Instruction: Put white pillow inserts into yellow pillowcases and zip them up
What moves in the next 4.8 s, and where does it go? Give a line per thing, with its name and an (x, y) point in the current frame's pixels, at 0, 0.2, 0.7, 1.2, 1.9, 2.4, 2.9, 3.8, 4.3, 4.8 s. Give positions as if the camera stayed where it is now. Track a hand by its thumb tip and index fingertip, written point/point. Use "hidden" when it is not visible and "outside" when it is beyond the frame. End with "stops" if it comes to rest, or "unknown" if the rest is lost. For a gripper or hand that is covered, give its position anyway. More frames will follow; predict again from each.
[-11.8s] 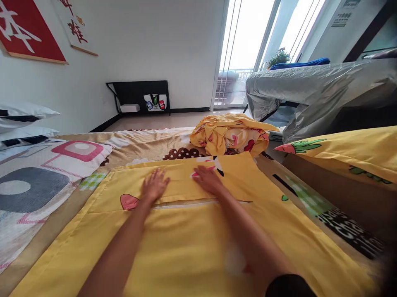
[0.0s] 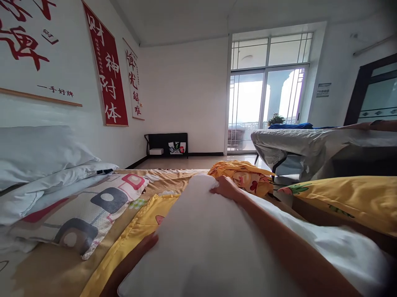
white pillow insert: (230, 243) (242, 240) (288, 204) (281, 212) (282, 206) (276, 195) (272, 192) (265, 193) stops
left hand: (160, 235)/(169, 238) (180, 258)/(183, 237) (233, 223)/(226, 211) unknown
right hand: (211, 191)/(212, 187) (209, 185)/(207, 185) (222, 150)/(212, 153) (233, 203)/(223, 199) (226, 213)/(211, 199) (243, 195)/(233, 188) (208, 206)/(204, 199) (222, 199)/(216, 195) (221, 196)/(220, 197) (221, 196)/(213, 193)

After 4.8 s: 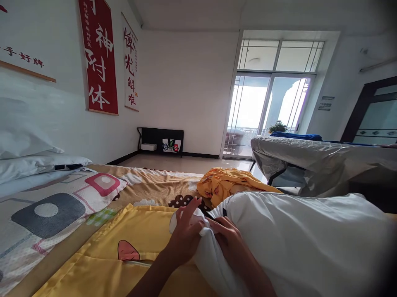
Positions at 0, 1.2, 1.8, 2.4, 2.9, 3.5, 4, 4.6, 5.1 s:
white pillow insert: (288, 241) (280, 244) (290, 251) (291, 258) (285, 255) (273, 249) (276, 268) outside (276, 290)
yellow pillowcase: (130, 252) (130, 252) (130, 252) (130, 252) outside outside outside outside outside
left hand: (198, 229)/(205, 229) (191, 238)/(196, 241) (183, 204)/(183, 199) (158, 271)/(165, 258) (163, 292)/outside outside/(159, 291) outside (143, 264)/(156, 251) (154, 237)/(160, 232)
right hand: (214, 229)/(202, 222) (227, 255)/(218, 238) (199, 238)/(200, 223) (208, 228)/(206, 219) (209, 227)/(207, 218) (204, 230)/(204, 228) unknown

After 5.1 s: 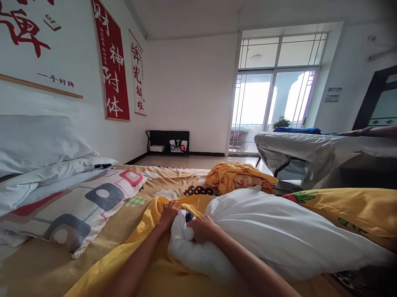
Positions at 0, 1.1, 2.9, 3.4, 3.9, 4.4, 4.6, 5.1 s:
white pillow insert: (264, 233) (268, 244) (278, 243) (274, 242) (270, 246) (265, 247) stops
yellow pillowcase: (158, 260) (156, 262) (163, 248) (166, 265) (172, 268) (172, 258) (170, 258) (173, 251)
left hand: (178, 212)/(181, 209) (173, 222)/(175, 213) (181, 251)/(176, 259) (198, 293)/(195, 288) (204, 270)/(196, 277) (192, 267)/(196, 259) (155, 292)/(160, 269) (132, 279)/(142, 269)
right hand: (198, 238)/(190, 232) (185, 256)/(180, 237) (203, 260)/(190, 240) (206, 244)/(193, 242) (203, 272)/(200, 270) unknown

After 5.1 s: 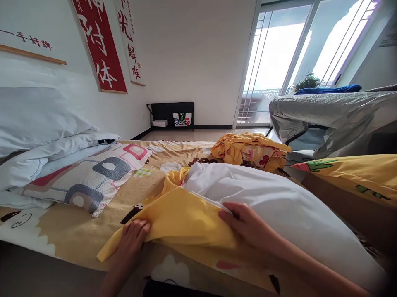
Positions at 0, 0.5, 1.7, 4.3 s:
white pillow insert: (270, 213) (267, 214) (258, 214) (255, 209)
yellow pillowcase: (174, 219) (179, 221) (165, 224) (165, 217)
left hand: (143, 234)/(151, 227) (135, 225)/(142, 217) (187, 261)/(196, 252) (133, 214)/(143, 204)
right hand: (217, 216)/(230, 228) (242, 210)/(234, 210) (190, 222)/(185, 218) (184, 216)/(188, 217)

